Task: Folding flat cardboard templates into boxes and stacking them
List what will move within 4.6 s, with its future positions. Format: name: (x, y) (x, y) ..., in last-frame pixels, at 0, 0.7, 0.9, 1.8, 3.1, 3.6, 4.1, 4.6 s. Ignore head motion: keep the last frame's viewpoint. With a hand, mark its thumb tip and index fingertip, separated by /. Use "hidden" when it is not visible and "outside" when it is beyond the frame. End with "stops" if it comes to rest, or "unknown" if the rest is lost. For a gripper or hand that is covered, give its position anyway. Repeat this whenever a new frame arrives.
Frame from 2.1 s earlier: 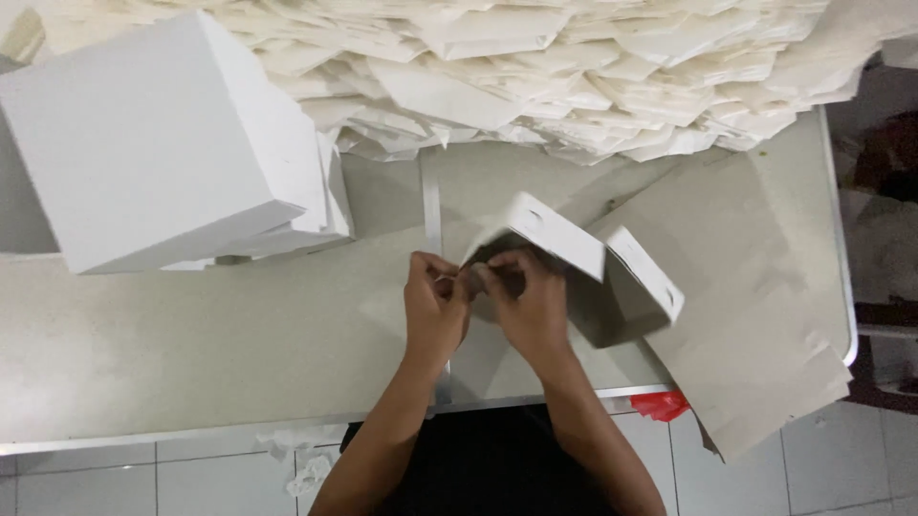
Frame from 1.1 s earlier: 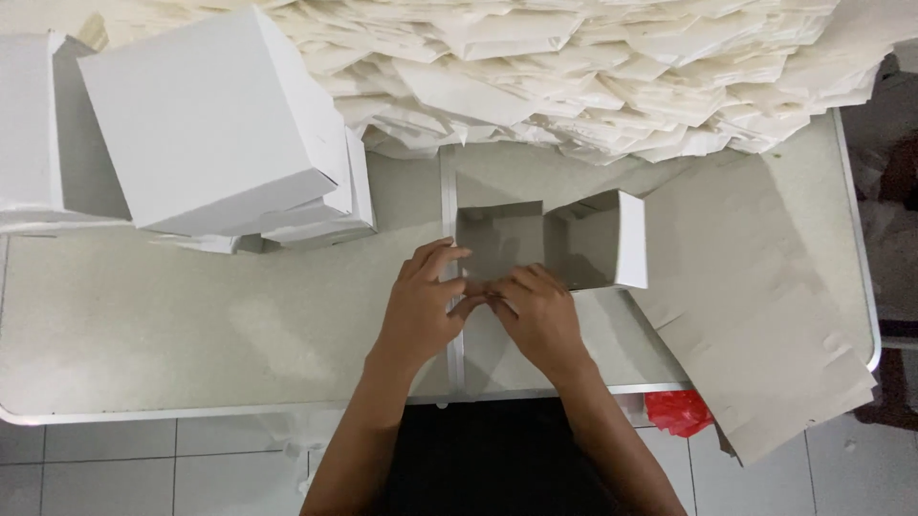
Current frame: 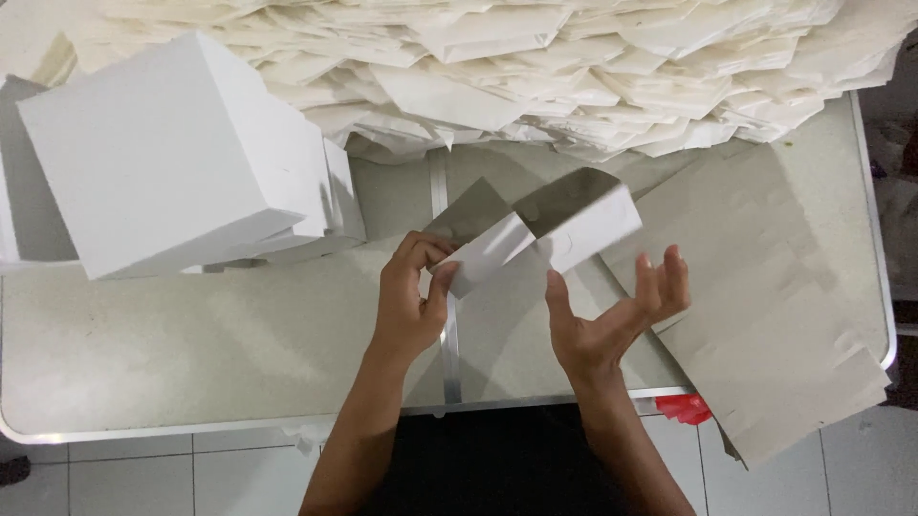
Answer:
small white cardboard box with hinged lid: (528, 232) (538, 262) (528, 284) (502, 272) (574, 268) (550, 201) (562, 204) (545, 248)
left hand: (455, 258)/(455, 272) (496, 333)/(497, 314) (456, 254)/(456, 252) (451, 223)/(453, 249) (523, 301)/(508, 225) (497, 275)/(462, 241) (487, 285)/(468, 270) (501, 280)/(489, 243)
right hand: (547, 272)/(642, 255) (588, 256)/(627, 203) (572, 260)/(611, 194) (540, 300)/(575, 249) (594, 294)/(584, 262) (521, 334)/(606, 246) (610, 240)/(624, 211) (608, 258)/(595, 239)

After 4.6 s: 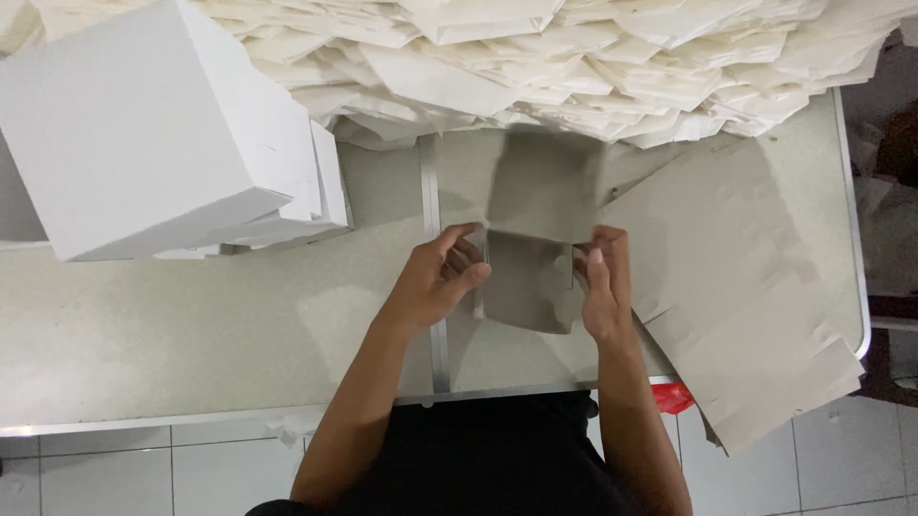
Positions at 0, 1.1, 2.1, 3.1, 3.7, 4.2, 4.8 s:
small white cardboard box with hinged lid: (536, 236) (523, 225) (519, 266) (509, 261) (484, 277) (492, 280) (428, 232)
left hand: (493, 268)/(480, 231) (468, 207)/(468, 184) (471, 317)/(476, 225) (497, 308)/(459, 282) (474, 286)/(448, 232) (508, 304)/(464, 234) (428, 276)/(450, 259)
right hand: (600, 247)/(585, 228) (577, 236)/(578, 197) (550, 276)/(553, 238) (584, 287)/(569, 220) (546, 285)/(543, 231) (514, 300)/(561, 233) (464, 286)/(485, 231)

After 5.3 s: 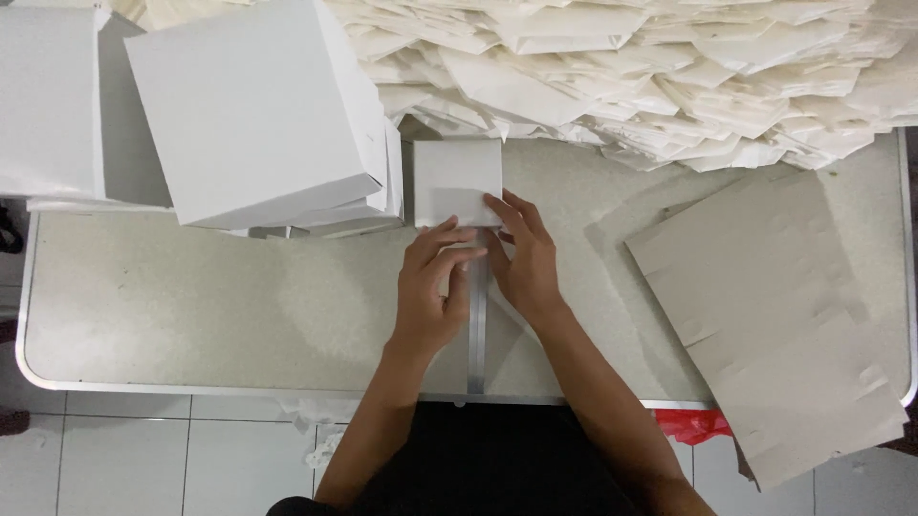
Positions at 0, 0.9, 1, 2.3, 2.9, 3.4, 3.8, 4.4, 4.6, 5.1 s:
small white cardboard box with hinged lid: (458, 183) (428, 187) (421, 189) (391, 185) stops
flat grey-and-white cardboard template: (769, 324) (769, 324) (769, 324) (769, 324) (769, 324) (785, 289) (801, 325) (789, 314) (788, 316) (621, 296)
left hand: (456, 262)/(488, 252) (278, 241)/(186, 252) (273, 229)/(196, 242) (292, 238)/(205, 269) (541, 263)/(535, 249) (549, 255)/(543, 241) (530, 254)/(522, 239) (515, 257)/(507, 245) (513, 259)/(507, 245) (497, 258)/(483, 236)
right hand: (488, 230)/(486, 197) (430, 204)/(461, 155) (420, 210)/(454, 162) (413, 223)/(453, 167) (622, 249)/(651, 219) (682, 251)/(677, 237) (707, 271)/(709, 268) (669, 281)/(694, 258) (683, 278)/(681, 273) (536, 361)/(527, 357)

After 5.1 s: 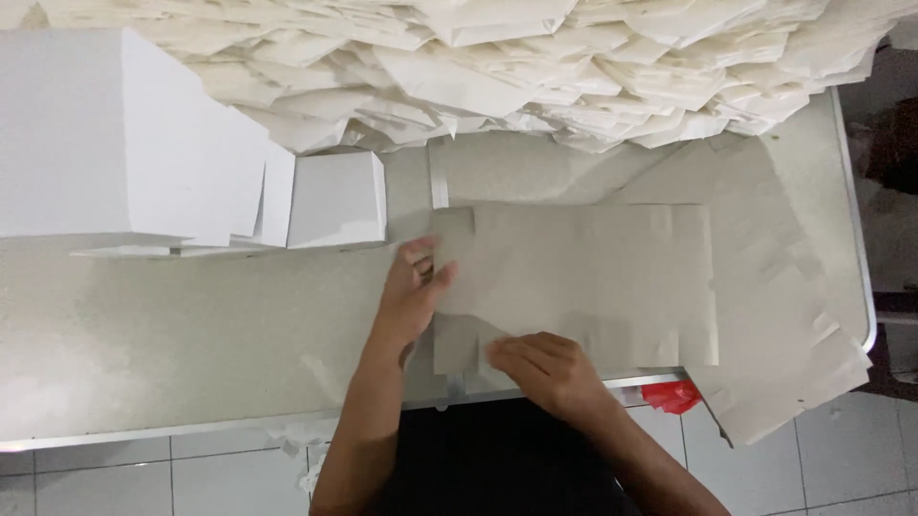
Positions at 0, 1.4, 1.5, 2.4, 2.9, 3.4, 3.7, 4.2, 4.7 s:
flat grey-and-white cardboard template: (577, 287) (561, 298) (562, 297) (542, 292) (541, 293) (540, 292) stops
left hand: (454, 262)/(439, 241) (446, 279)/(417, 249) (451, 282)/(426, 250) (446, 309)/(454, 260) (507, 295)/(499, 271) (503, 288)/(498, 267) (504, 286)/(498, 263) (512, 245)/(510, 210) (511, 246)/(520, 221)
right hand: (501, 362)/(492, 359) (499, 257)/(494, 257) (496, 255)/(480, 258) (547, 254)/(558, 188) (538, 252)/(526, 219) (539, 239)/(525, 232) (542, 244)/(526, 238) (558, 232)/(557, 202) (560, 218)/(560, 206)

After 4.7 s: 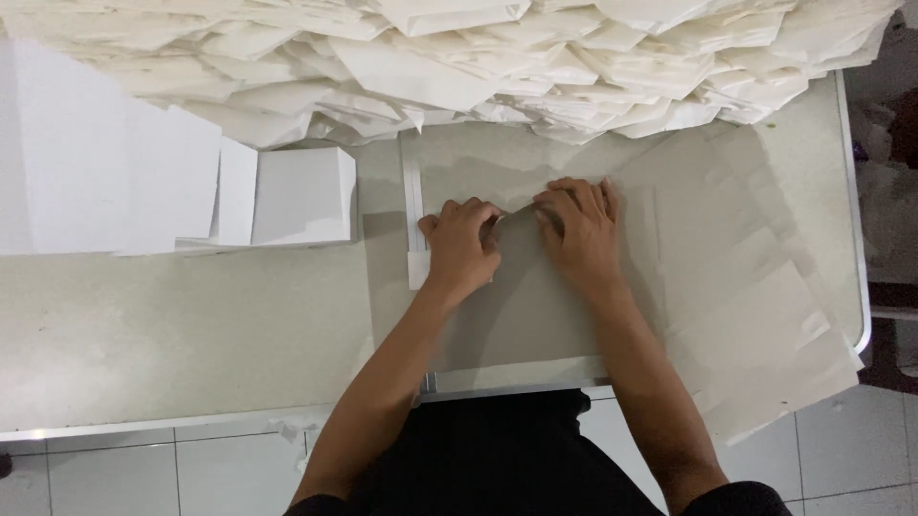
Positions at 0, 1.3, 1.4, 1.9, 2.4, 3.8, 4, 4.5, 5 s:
left hand: (490, 242)/(500, 216) (525, 293)/(522, 270) (526, 298)/(525, 267) (518, 306)/(526, 264) (520, 303)/(525, 262) (545, 278)/(534, 256) (548, 283)/(543, 242) (518, 257)/(531, 236) (518, 266)/(538, 240)
right hand: (540, 214)/(540, 201) (538, 208)/(542, 199) (537, 208)/(541, 198) (558, 233)/(544, 198) (550, 266)/(552, 244) (600, 258)/(602, 233) (590, 278)/(602, 233) (599, 260)/(601, 243) (602, 269)/(588, 255)

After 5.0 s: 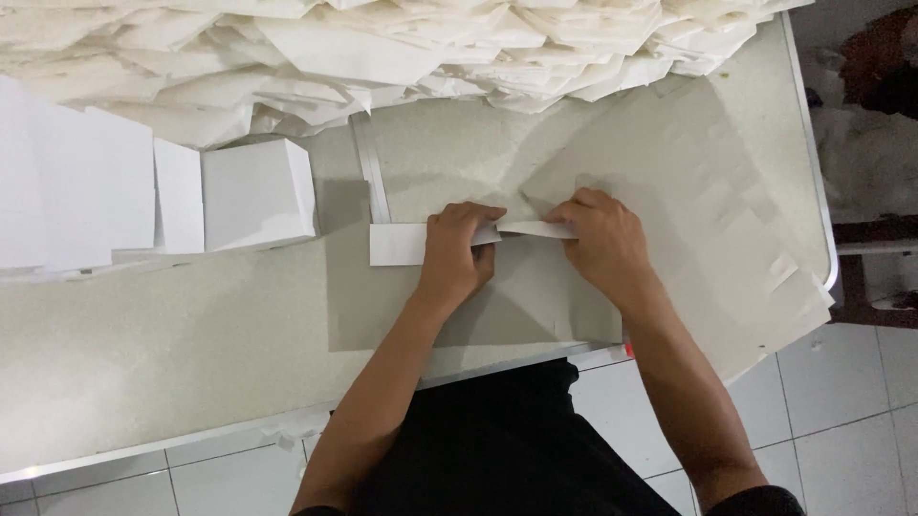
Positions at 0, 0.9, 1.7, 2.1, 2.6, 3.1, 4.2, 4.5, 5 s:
flat grey-and-white cardboard template: (480, 269) (486, 272) (430, 282) (427, 269) (426, 269) (433, 275) (419, 288) (426, 289) (431, 280)
left hand: (487, 243)/(503, 215) (495, 250)/(505, 218) (438, 276)/(388, 217) (436, 241)/(448, 201) (455, 233)/(460, 205) (461, 233)/(458, 195) (464, 234)/(464, 228) (457, 222)/(466, 220) (453, 239)/(456, 240)
right hand: (571, 237)/(556, 224) (567, 211)/(562, 205) (475, 198)/(461, 197) (483, 184)/(471, 184) (489, 195)/(472, 202) (474, 239)/(469, 197) (504, 206)/(543, 187) (499, 203)/(527, 162) (504, 206)/(531, 149)

